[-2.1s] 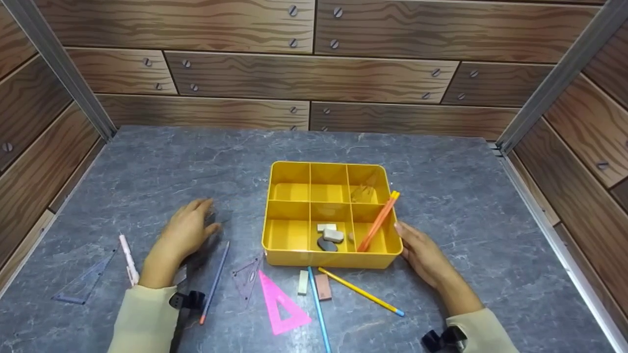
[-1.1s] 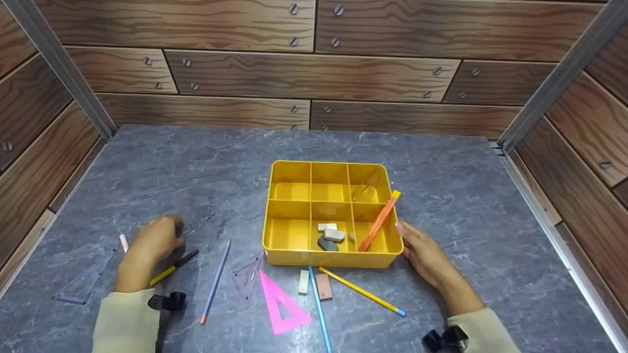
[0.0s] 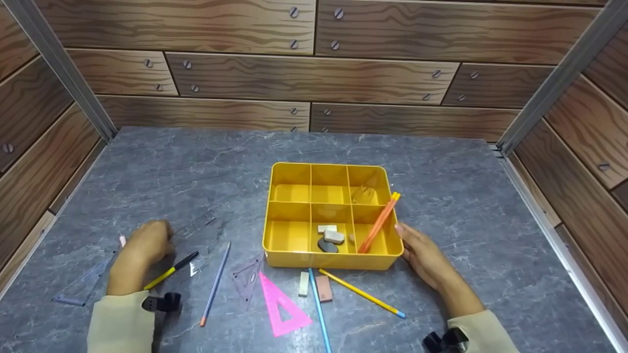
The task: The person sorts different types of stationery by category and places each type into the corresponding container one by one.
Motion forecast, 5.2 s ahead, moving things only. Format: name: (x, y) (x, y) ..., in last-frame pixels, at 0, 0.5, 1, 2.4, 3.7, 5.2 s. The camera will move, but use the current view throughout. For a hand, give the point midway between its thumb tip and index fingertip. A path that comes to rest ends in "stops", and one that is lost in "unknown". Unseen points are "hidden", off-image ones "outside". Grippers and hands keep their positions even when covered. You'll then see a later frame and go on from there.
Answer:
clear plastic stencil ruler: (192, 228) (192, 229) (196, 232) (194, 238) (198, 236) (203, 222)
left hand: (184, 248) (187, 242) (183, 246) (192, 247) (198, 251) (211, 223)

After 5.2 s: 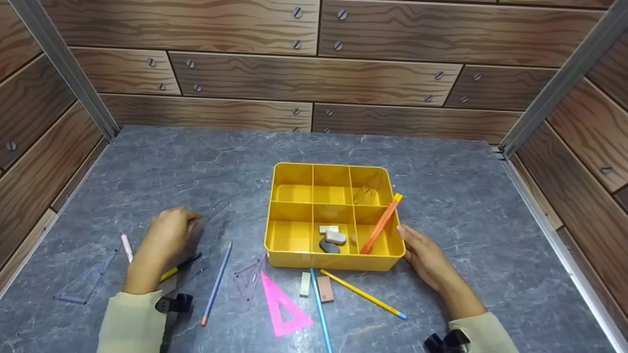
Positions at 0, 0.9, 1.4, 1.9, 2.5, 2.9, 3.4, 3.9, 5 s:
clear plastic stencil ruler: (205, 222) (221, 198) (244, 177) (285, 158) (338, 151) (363, 149) (373, 167) (376, 179) (372, 183)
left hand: (213, 223) (228, 204) (252, 184) (291, 166) (345, 159) (368, 161) (377, 172) (378, 187) (378, 189)

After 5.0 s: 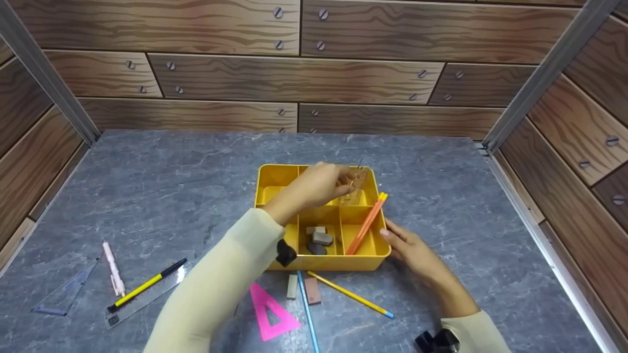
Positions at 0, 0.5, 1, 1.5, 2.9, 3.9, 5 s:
clear bluish set square: (68, 292) (68, 292) (68, 292) (68, 292) (68, 292) (70, 291) (89, 258)
left hand: (363, 189) (341, 200) (314, 217) (267, 225) (102, 275) (70, 294) (98, 266)

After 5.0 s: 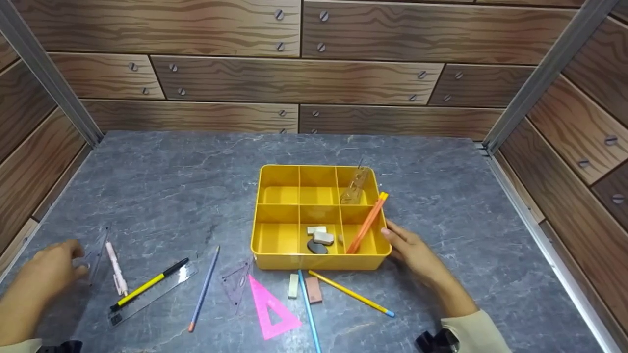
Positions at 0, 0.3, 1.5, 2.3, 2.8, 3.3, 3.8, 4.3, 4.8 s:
clear bluish set square: (94, 255) (100, 247) (151, 205) (210, 180) (255, 169) (291, 155) (320, 152) (343, 162) (360, 174)
left hand: (101, 265) (107, 257) (158, 223) (217, 195) (260, 182) (296, 170) (322, 166) (343, 171) (357, 182)

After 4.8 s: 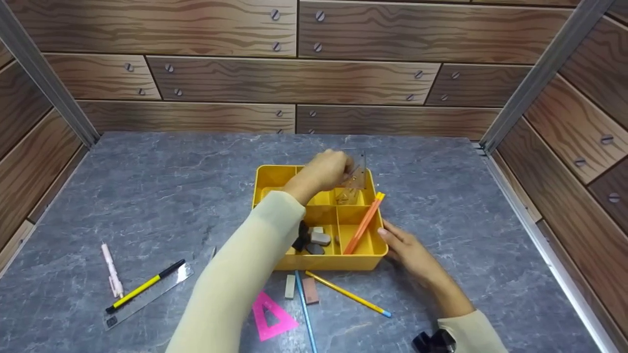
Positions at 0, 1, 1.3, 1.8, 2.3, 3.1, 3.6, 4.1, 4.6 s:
clear bluish set square: (356, 175) (354, 191) stops
left hand: (354, 183) (354, 191) (354, 190) (347, 189) (330, 190) (299, 205) (269, 218) (221, 233) (177, 260)

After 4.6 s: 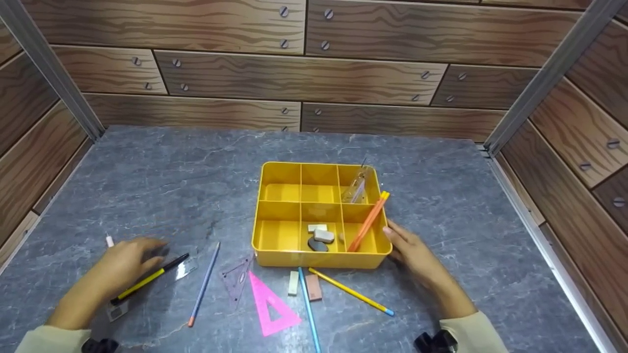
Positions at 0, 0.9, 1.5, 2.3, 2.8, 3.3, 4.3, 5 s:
pale pink pen: (110, 242) (110, 263) (109, 266) (145, 257) (180, 237) (203, 222) (238, 195) (260, 195)
left hand: (181, 254) (143, 280) (143, 279) (165, 262) (194, 243) (217, 228) (245, 199) (262, 193)

